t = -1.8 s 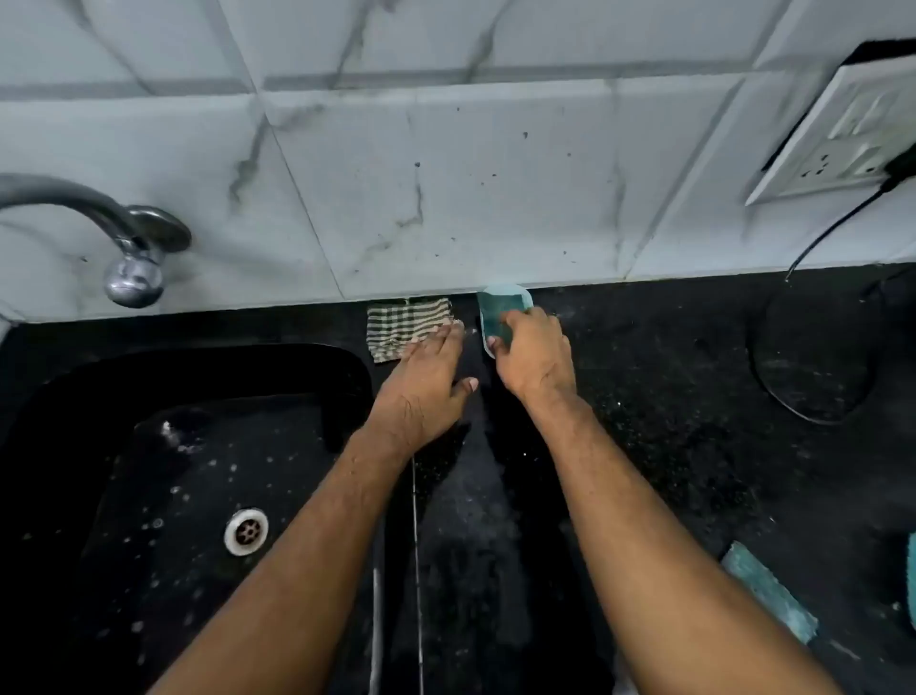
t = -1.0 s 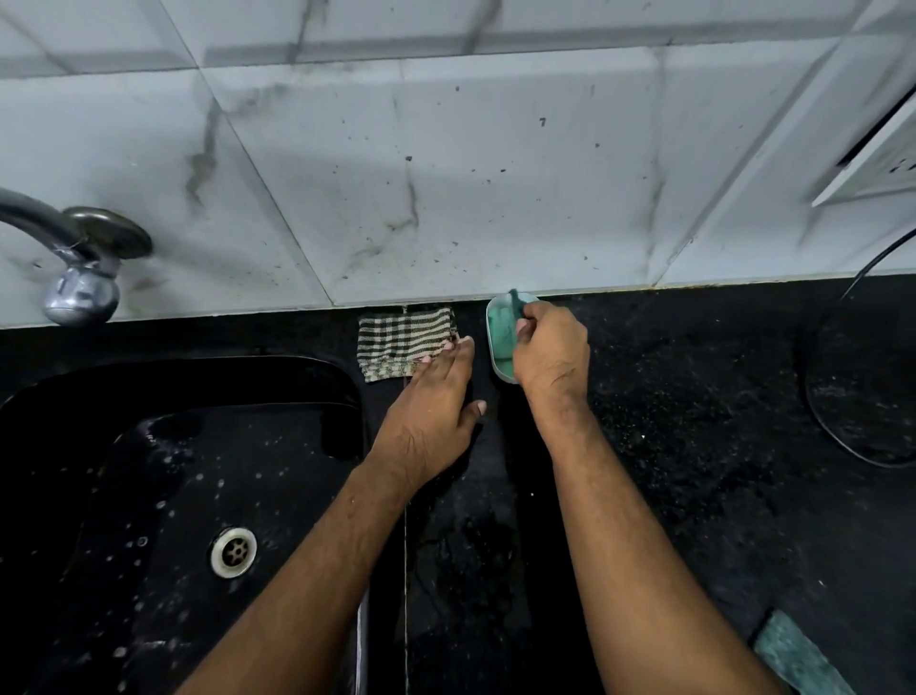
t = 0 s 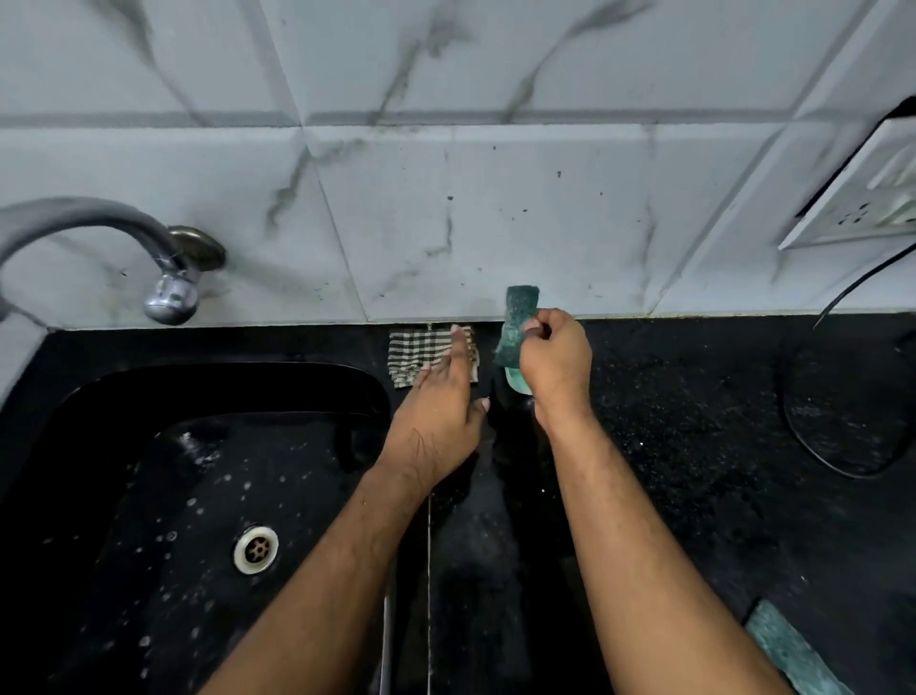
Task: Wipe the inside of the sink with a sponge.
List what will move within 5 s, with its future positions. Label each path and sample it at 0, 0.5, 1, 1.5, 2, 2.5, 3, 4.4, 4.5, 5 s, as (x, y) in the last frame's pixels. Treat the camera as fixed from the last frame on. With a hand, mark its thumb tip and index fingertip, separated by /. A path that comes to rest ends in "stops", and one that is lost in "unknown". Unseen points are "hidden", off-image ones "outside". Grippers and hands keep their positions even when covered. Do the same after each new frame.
green scouring sponge: (518, 324) (310, 422) (146, 529) (89, 499) (134, 450) (124, 427) (115, 443) (68, 449) (95, 473) (93, 475)
left hand: (483, 399)/(452, 326) (280, 488)/(220, 415) (37, 611)/outside outside outside outside/(6, 463) outside/(7, 464) outside/(5, 463) stops
right hand: (535, 322)/(524, 321) (332, 401)/(315, 407) (143, 493)/(162, 506) (85, 479)/(101, 467) (137, 428)/(141, 429) (141, 424)/(137, 410) (110, 472)/(107, 446) (77, 481)/(68, 452) (98, 499)/(94, 474) (105, 498)/(99, 473)

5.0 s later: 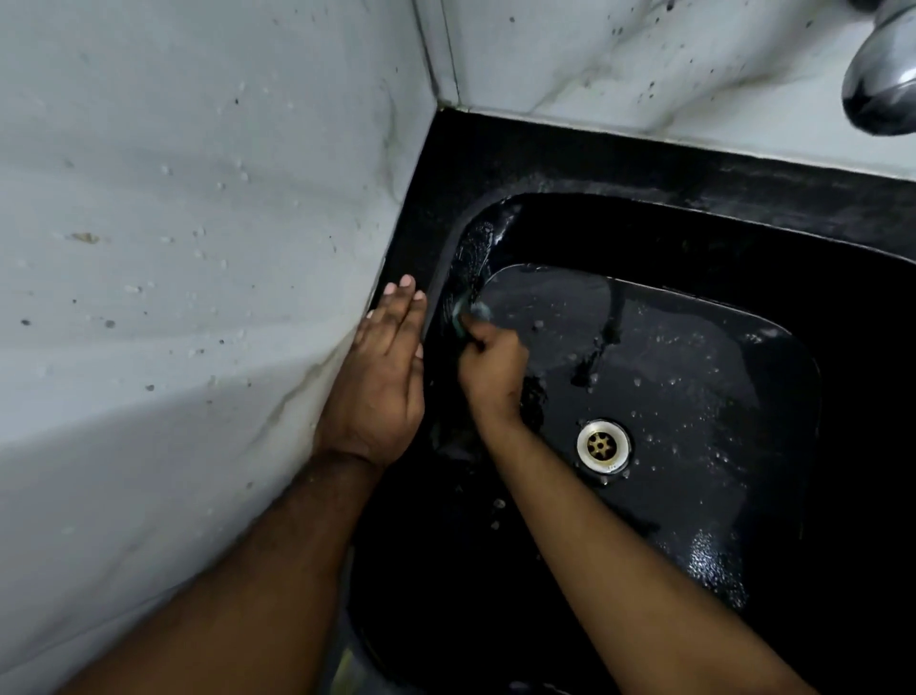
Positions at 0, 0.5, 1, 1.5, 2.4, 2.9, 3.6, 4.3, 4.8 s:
green scouring sponge: (462, 318) (444, 312) (442, 359) (446, 400) (452, 359) (449, 340) (439, 417) (434, 360) (423, 405)
right hand: (477, 350)/(465, 316) (455, 360)/(444, 308) (451, 397)/(439, 353) (468, 418)/(450, 386) (457, 397)/(446, 367) (448, 374)/(442, 343) (449, 432)/(444, 416) (444, 399)/(431, 359) (438, 447)/(418, 411)

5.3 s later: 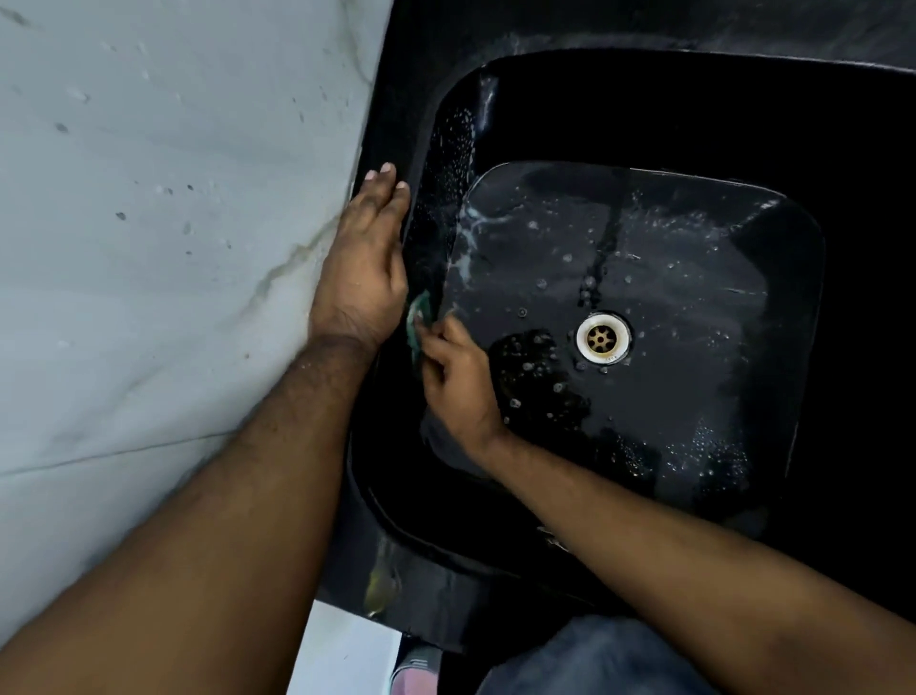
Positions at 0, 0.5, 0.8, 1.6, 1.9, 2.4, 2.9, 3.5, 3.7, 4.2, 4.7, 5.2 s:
green scouring sponge: (418, 324) (420, 377) (386, 297) (402, 339) (419, 314) (418, 311) (404, 352) (413, 396) (419, 357) (418, 467) (419, 494) (417, 477)
left hand: (385, 241)/(401, 181) (344, 346)/(364, 285) (351, 394)/(361, 335) (362, 379)/(354, 329) stops
right hand: (442, 355)/(422, 333) (431, 377)/(421, 370) (405, 327)/(385, 294) (417, 341)/(406, 357) (430, 340)/(419, 333) (428, 312)/(424, 321) (411, 360)/(404, 362) (415, 412)/(405, 409) (425, 356)/(416, 366) (416, 452)/(436, 458) (413, 481)/(442, 475) (438, 469)/(426, 488)

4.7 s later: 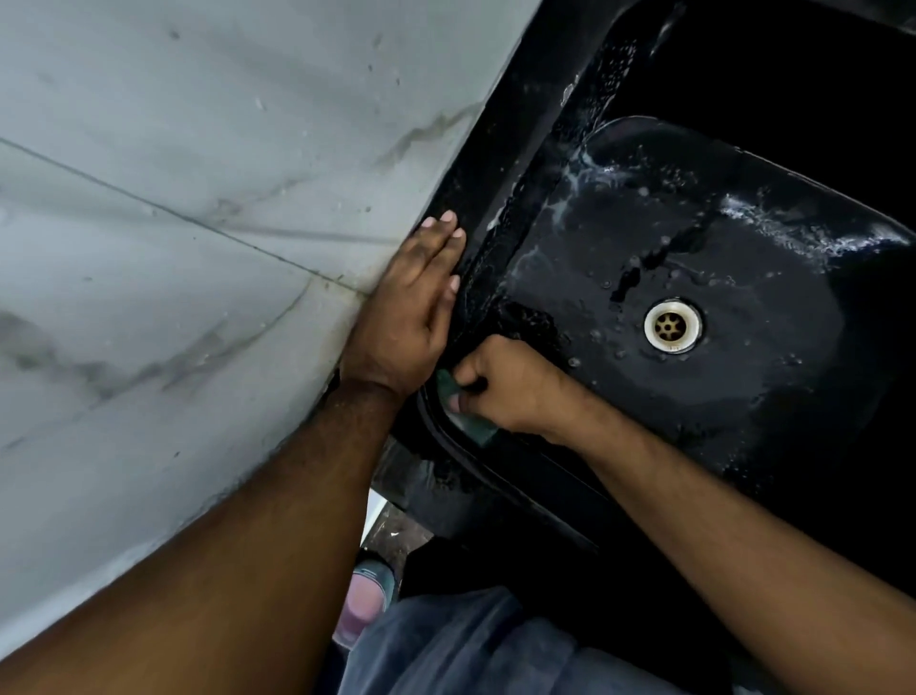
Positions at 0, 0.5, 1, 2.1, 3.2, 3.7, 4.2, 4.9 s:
green scouring sponge: (464, 408) (458, 395) (468, 401) (540, 463) (497, 430) (536, 450) (586, 491) (574, 501)
left hand: (446, 275)/(456, 230) (447, 277)/(456, 231) (449, 276)/(458, 230) (450, 276)/(458, 228) (452, 276)/(458, 232) (454, 277)/(460, 233) (454, 278)/(460, 234) (449, 309)/(446, 260)
right hand: (458, 396)/(494, 397) (480, 395)/(464, 408) (499, 406)/(476, 411) (558, 450)/(543, 470) (513, 432)/(529, 440) (544, 448)/(532, 443) (589, 472)/(571, 468) (588, 486)/(607, 512)

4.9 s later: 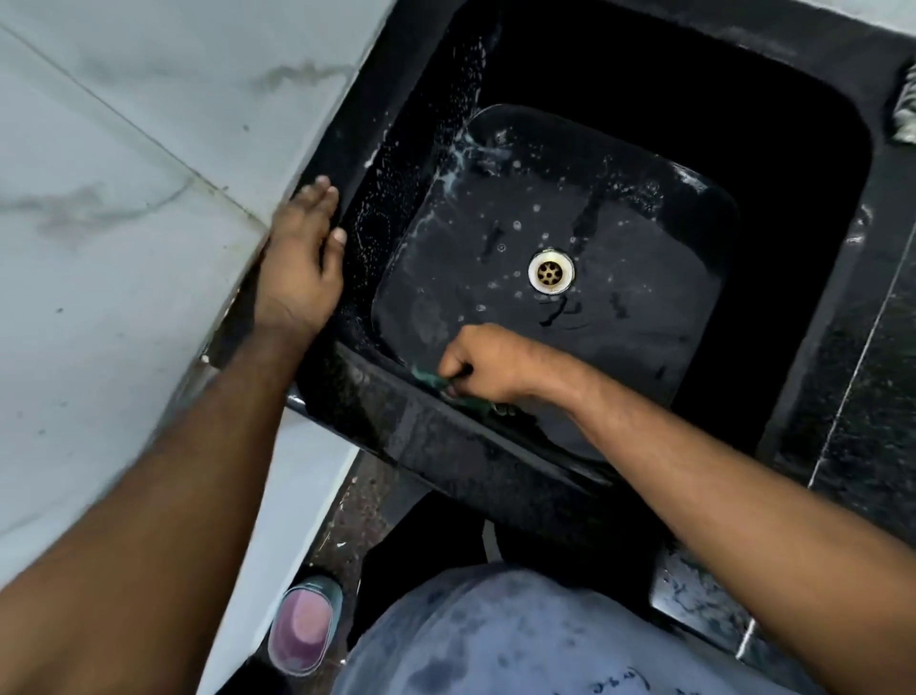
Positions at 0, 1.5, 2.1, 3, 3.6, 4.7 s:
green scouring sponge: (455, 393) (482, 400) (566, 447) (595, 457) (633, 475) (502, 297)
left hand: (334, 231)/(332, 193) (435, 320)/(416, 307) (440, 320)/(419, 290) (457, 328)/(443, 293) (452, 327)/(433, 294) (400, 160)/(387, 93)
right hand: (470, 385)/(478, 392) (511, 401)/(492, 405) (578, 442)/(563, 445) (575, 437)/(566, 434) (601, 464)/(614, 461) (499, 292)/(504, 304)

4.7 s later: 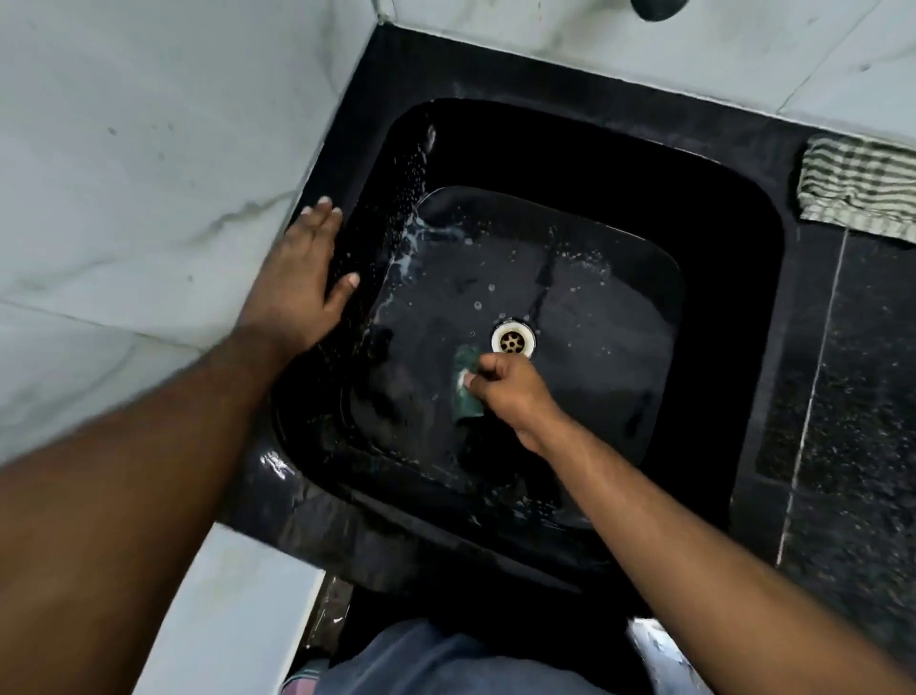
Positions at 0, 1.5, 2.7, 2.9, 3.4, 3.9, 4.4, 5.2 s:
green scouring sponge: (467, 383) (468, 202) (480, 241) (451, 202) (435, 211) (427, 243) (472, 289) (450, 200)
left hand: (350, 271)/(330, 211) (338, 265)/(335, 214) stops
right hand: (463, 378)/(469, 389) (461, 227)/(452, 202) (483, 280)/(464, 241) (453, 230)/(437, 205) (438, 234)/(431, 232) (434, 266)/(423, 261) (495, 322)/(455, 292) (449, 229)/(431, 201)

